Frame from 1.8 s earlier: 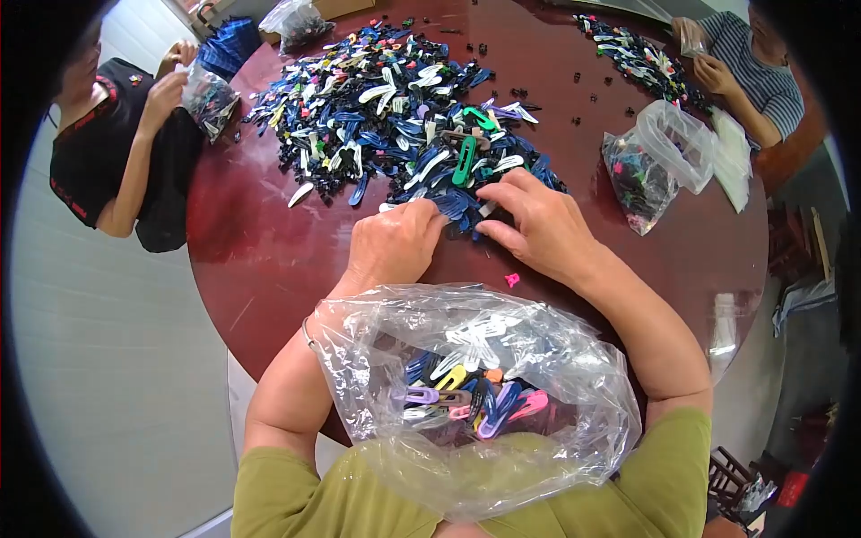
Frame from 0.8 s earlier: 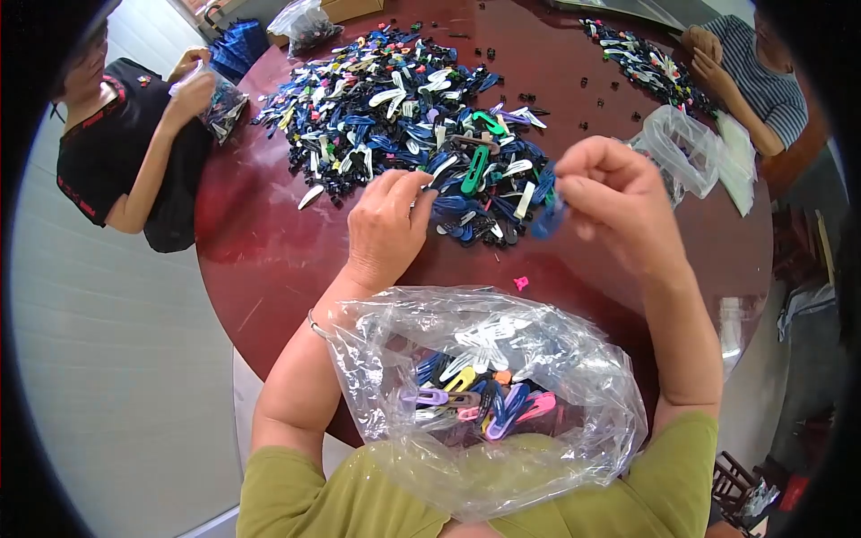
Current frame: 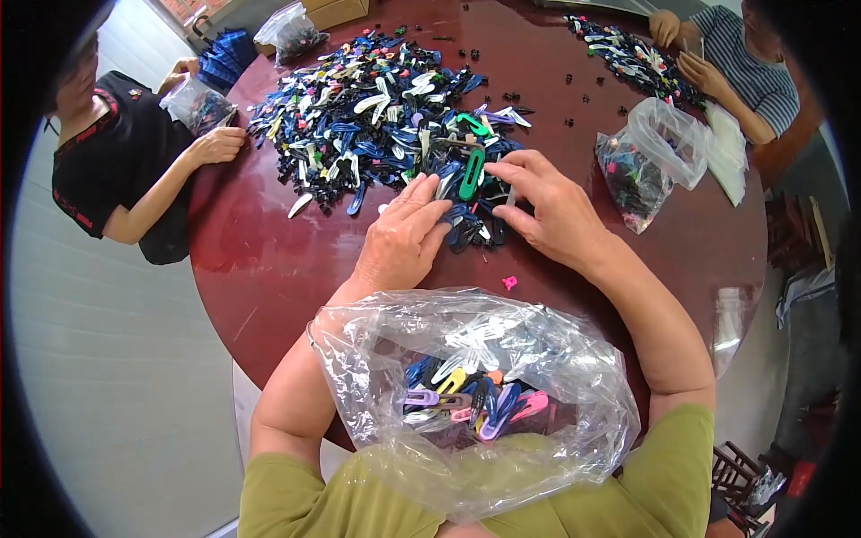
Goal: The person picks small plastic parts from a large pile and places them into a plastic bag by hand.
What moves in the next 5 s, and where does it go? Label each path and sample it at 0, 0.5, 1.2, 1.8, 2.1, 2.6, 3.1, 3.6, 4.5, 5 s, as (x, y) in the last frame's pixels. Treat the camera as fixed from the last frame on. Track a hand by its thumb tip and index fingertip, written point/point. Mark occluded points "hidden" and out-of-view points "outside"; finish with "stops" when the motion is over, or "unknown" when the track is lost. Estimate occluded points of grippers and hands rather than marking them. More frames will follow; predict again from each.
large dark green hair clip: (472, 174) (488, 189) (485, 196) (482, 203) stops
left hand: (441, 227)/(444, 201) (449, 236)/(458, 222) (447, 233)/(446, 190) (448, 235)/(440, 198) (444, 233)/(445, 197) (442, 233)/(444, 199) (436, 223)/(430, 195) (436, 223)/(439, 202) (443, 219)/(450, 208) (426, 205)/(433, 184)
right hand: (500, 213)/(494, 174) (494, 213)/(496, 184) (492, 223)/(496, 215) (506, 294)/(510, 286) (472, 232)/(472, 219) (484, 224)/(486, 218) (523, 312)/(520, 305) (487, 232)/(489, 221) (472, 236)/(470, 215) (483, 223)/(489, 221)

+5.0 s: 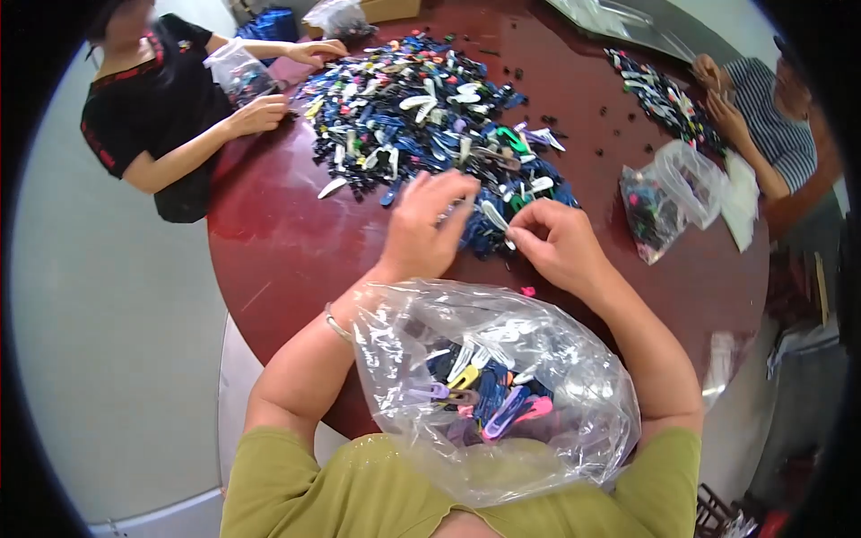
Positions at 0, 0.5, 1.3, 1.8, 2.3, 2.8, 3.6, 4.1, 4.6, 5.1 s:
white snap clip: (495, 218) (515, 355) hidden hidden hidden hidden hidden hidden hidden hidden
left hand: (464, 207)/(474, 188) (455, 216)/(455, 183) (437, 193)/(435, 165) (446, 197)/(451, 165) (452, 204)/(449, 175) (462, 204)/(469, 175) (470, 217)/(475, 181) (455, 202)/(452, 173) (501, 252)/(505, 194) (487, 255)/(494, 219)
right hand: (514, 232)/(518, 231) (556, 322)/(556, 312) (494, 247)/(496, 235) (515, 230)/(522, 229) (519, 257)/(518, 248) (485, 246)/(494, 238) (521, 237)/(524, 231) (530, 228)/(535, 234) (561, 223)/(561, 220) (538, 240)/(550, 229)

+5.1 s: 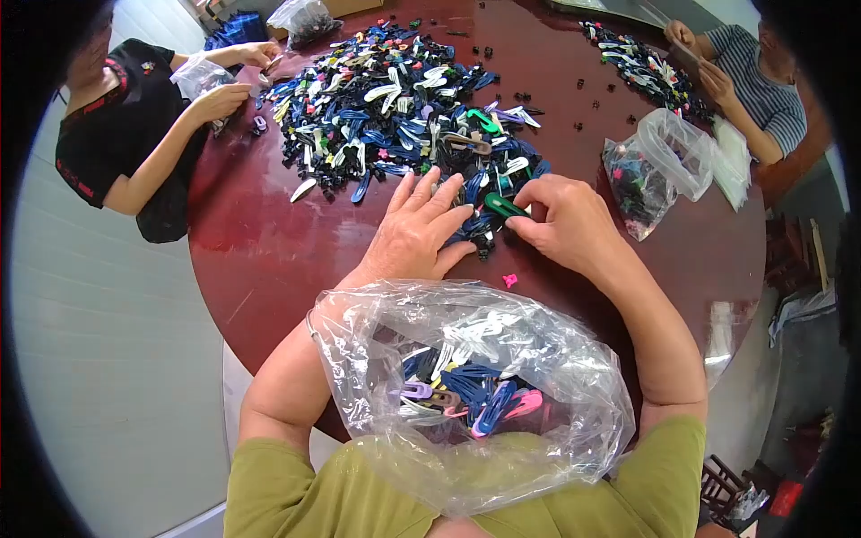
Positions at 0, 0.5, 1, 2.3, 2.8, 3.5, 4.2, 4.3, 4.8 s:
large dark green hair clip: (507, 208) (522, 351) (443, 393) stops
beige rectangular hair clip: hidden hidden hidden (449, 208) (448, 205) (450, 206) (466, 222) stops
white rectangular hair clip: hidden (526, 200) (528, 208) (563, 189) (467, 370) stops
blue snap clip: hidden hidden hidden hidden (503, 215) (523, 255) hidden hidden hidden
left hand: (463, 245)/(467, 207) (450, 219)/(455, 200) (453, 217)/(460, 203) (440, 212)/(442, 197) (437, 208)/(439, 195) (441, 207)/(437, 194) (449, 213)/(454, 200) stops
right hand: (516, 225)/(528, 212) (538, 365)/(544, 332) (542, 218)/(533, 198) (552, 207)/(547, 169) (514, 218)/(517, 208) (539, 249)/(544, 248) (476, 232)/(479, 218) (481, 232)/(484, 217) (484, 215)/(490, 206)

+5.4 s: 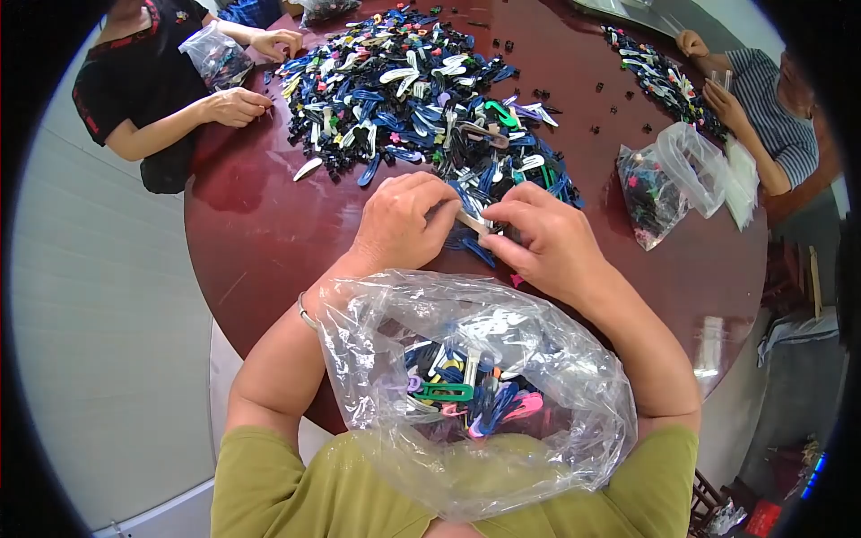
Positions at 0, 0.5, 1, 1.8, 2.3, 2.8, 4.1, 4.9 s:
beige rectangular hair clip: (474, 223) (504, 199) (490, 275) (454, 429) stops
black hair clip: hidden hidden (510, 223) (519, 196) hidden hidden hidden hidden
blue snap clip: hidden hidden hidden hidden (475, 203) (511, 211) hidden hidden
white snap clip: hidden (466, 217) (466, 217) (466, 217) (466, 217) (466, 217) (504, 385) (486, 400)
white snap clip: hidden hidden (490, 220) (490, 220) (490, 220) (490, 220) (490, 220) (511, 202)
left hand: (449, 203)/(448, 198) (446, 198)/(447, 189) (439, 195)/(442, 185) (436, 199)/(442, 178) (447, 201)/(450, 189) (444, 194)/(447, 185) (457, 236)/(430, 191) (458, 228)/(443, 208)
right hand: (489, 241)/(493, 221) (526, 211)/(529, 203) (518, 215)/(520, 206) (533, 209)/(534, 214) (495, 220)/(497, 203) (536, 217)/(538, 213) (539, 367)/(546, 350) (516, 209)/(522, 216)

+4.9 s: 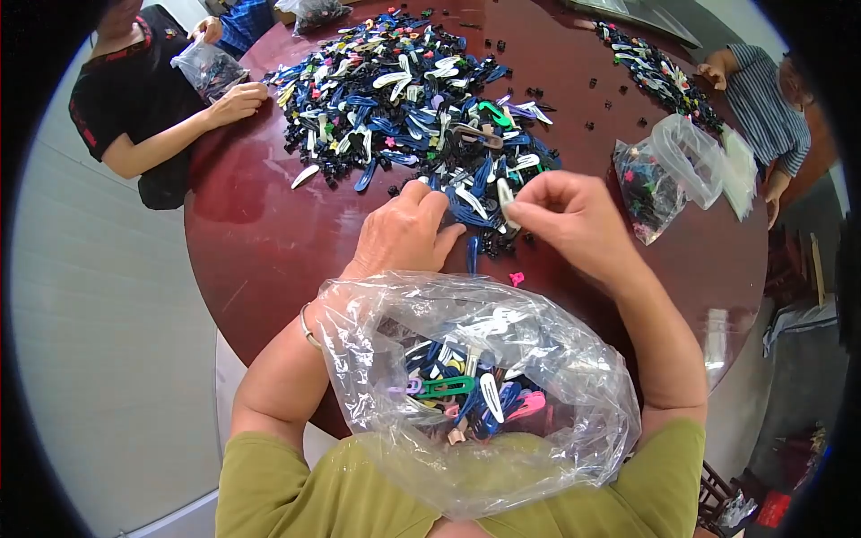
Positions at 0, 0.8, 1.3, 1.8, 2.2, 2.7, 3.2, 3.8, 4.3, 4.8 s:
white snap clip: (507, 202) (488, 379) (488, 379) (488, 379) (488, 379) (488, 379) (488, 379) (488, 379) (488, 379) hidden
white snap clip: (471, 202) (471, 202) (471, 202) (471, 202) (474, 195) (523, 210) (504, 376) (504, 376) (504, 376) hidden
white snap clip: hidden hidden hidden hidden hidden (435, 218) (435, 218) (467, 217) (512, 196) (479, 393)
left hand: (456, 230)/(440, 210) (455, 221)/(442, 208) (464, 223)/(445, 203) (436, 195)/(424, 184) (453, 213)/(454, 205) (405, 183)/(392, 169) (441, 193)/(446, 167) (445, 237)/(434, 203) (444, 220)/(428, 184) (442, 221)/(436, 210)
right hand: (512, 208)/(519, 216) (480, 244)/(495, 231) (501, 222)/(506, 225) (508, 231)/(513, 224) (488, 220)/(498, 211) (550, 229)/(551, 234) (516, 218)/(517, 210) (498, 220)/(502, 216) (544, 186)/(540, 192) (514, 205)/(510, 193)

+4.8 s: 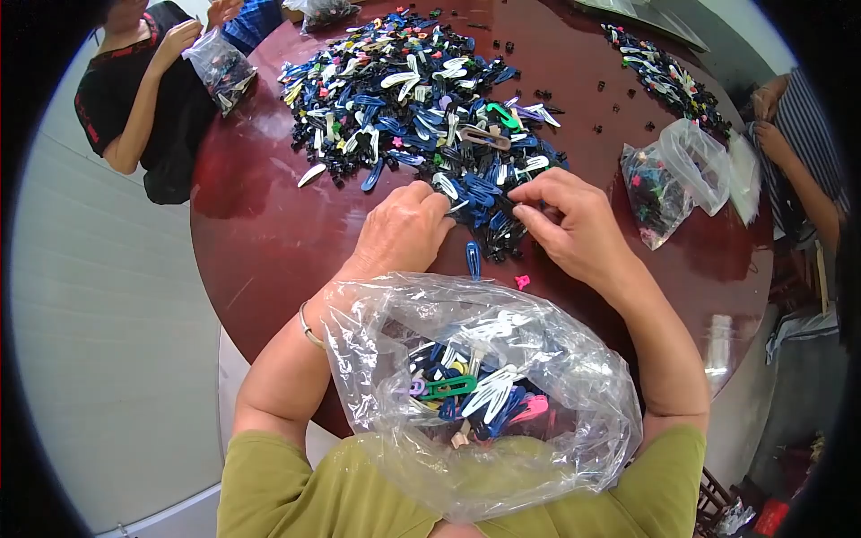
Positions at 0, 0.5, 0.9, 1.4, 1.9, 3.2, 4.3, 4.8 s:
blue snap clip: (483, 186) (488, 187) (537, 325) hidden hidden hidden hidden hidden
blue snap clip: hidden hidden hidden hidden (492, 199) (516, 187) hidden hidden
small pink claw clip: (522, 281) (522, 281) (522, 281) (522, 281) (522, 281) (522, 281) (523, 282) (482, 219)
left hand: (448, 222)/(442, 211) (460, 229)/(453, 214) (449, 218)/(433, 182) (460, 230)/(459, 200) (458, 225)/(453, 192) (470, 249)/(455, 203) (485, 274)/(453, 202) (464, 209)/(454, 164)
right hand: (521, 208)/(517, 195) (514, 196)/(514, 189) (576, 309)/(573, 305) (494, 212)/(496, 194) (512, 209)/(515, 207) (538, 203)/(536, 201) (540, 282)/(559, 247) (500, 208)/(516, 196)

